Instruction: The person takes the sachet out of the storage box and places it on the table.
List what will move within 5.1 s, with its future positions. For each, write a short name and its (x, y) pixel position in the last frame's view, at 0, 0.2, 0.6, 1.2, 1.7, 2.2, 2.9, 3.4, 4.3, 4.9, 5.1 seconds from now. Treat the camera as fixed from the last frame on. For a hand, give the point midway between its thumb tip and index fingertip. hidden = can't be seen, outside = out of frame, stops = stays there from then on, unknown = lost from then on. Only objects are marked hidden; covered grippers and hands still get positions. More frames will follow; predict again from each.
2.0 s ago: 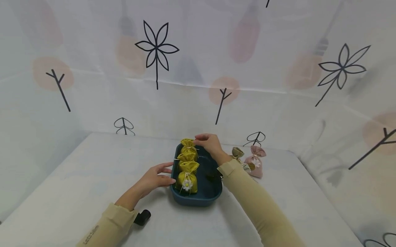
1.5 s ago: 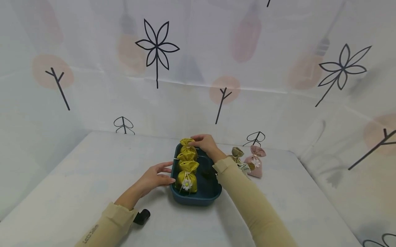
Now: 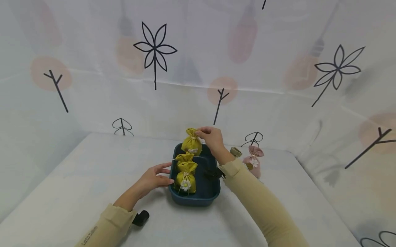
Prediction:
yellow drawstring sachet with white flower: (192, 143) (195, 143) (197, 145) (205, 156) (214, 166) (228, 177) (241, 189) (253, 191) (260, 182) (257, 178) (257, 177)
right hand: (201, 131) (204, 130) (208, 131) (216, 141) (229, 152) (243, 164) (258, 175) (269, 178) (274, 170) (269, 165) (270, 167)

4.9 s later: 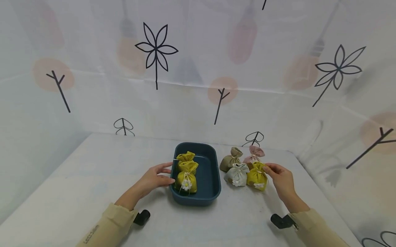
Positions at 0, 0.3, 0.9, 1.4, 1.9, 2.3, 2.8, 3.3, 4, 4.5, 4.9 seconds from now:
right hand: (270, 165) (271, 167) (276, 168) (275, 174) (269, 175) (259, 175) (250, 173) (241, 170) (232, 165) (225, 160) (220, 156)

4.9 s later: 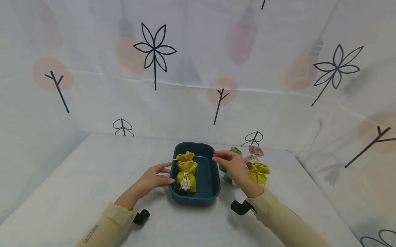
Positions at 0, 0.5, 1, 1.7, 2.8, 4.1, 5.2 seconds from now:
yellow drawstring sachet with white flower: (185, 157) (185, 157) (185, 157) (185, 158) (186, 156) (195, 152) (216, 168)
right hand: (219, 156) (214, 152) (208, 146) (195, 150) (193, 150) (205, 138) (229, 154)

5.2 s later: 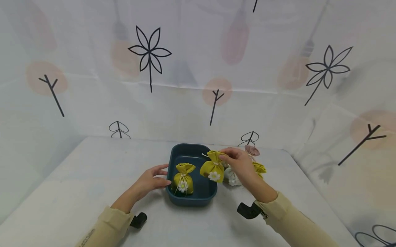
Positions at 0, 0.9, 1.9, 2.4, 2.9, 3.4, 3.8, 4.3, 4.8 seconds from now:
yellow drawstring sachet with white flower: (212, 168) (225, 177) (234, 188) (234, 190) (230, 193) stops
right hand: (225, 154) (242, 166) (249, 176) (247, 178) (248, 176) (245, 172) (238, 170) (228, 167) (217, 163)

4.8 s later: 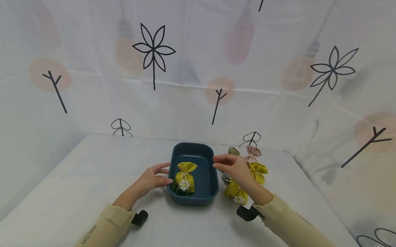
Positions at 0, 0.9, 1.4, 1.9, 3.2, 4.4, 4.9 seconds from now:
yellow drawstring sachet with white flower: (185, 178) (185, 178) (185, 178) (184, 178) (186, 169) (199, 180) (214, 186)
right hand: (219, 162) (204, 156) (198, 156) (193, 164) (196, 156) (213, 165) (229, 171)

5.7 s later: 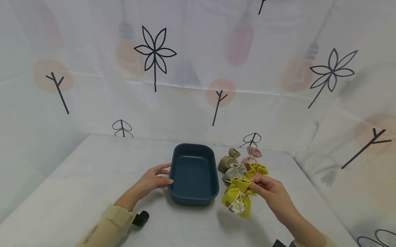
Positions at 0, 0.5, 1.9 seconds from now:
yellow drawstring sachet with white flower: (238, 198) (249, 205) (262, 195)
right hand: (254, 184) (266, 191) (278, 181)

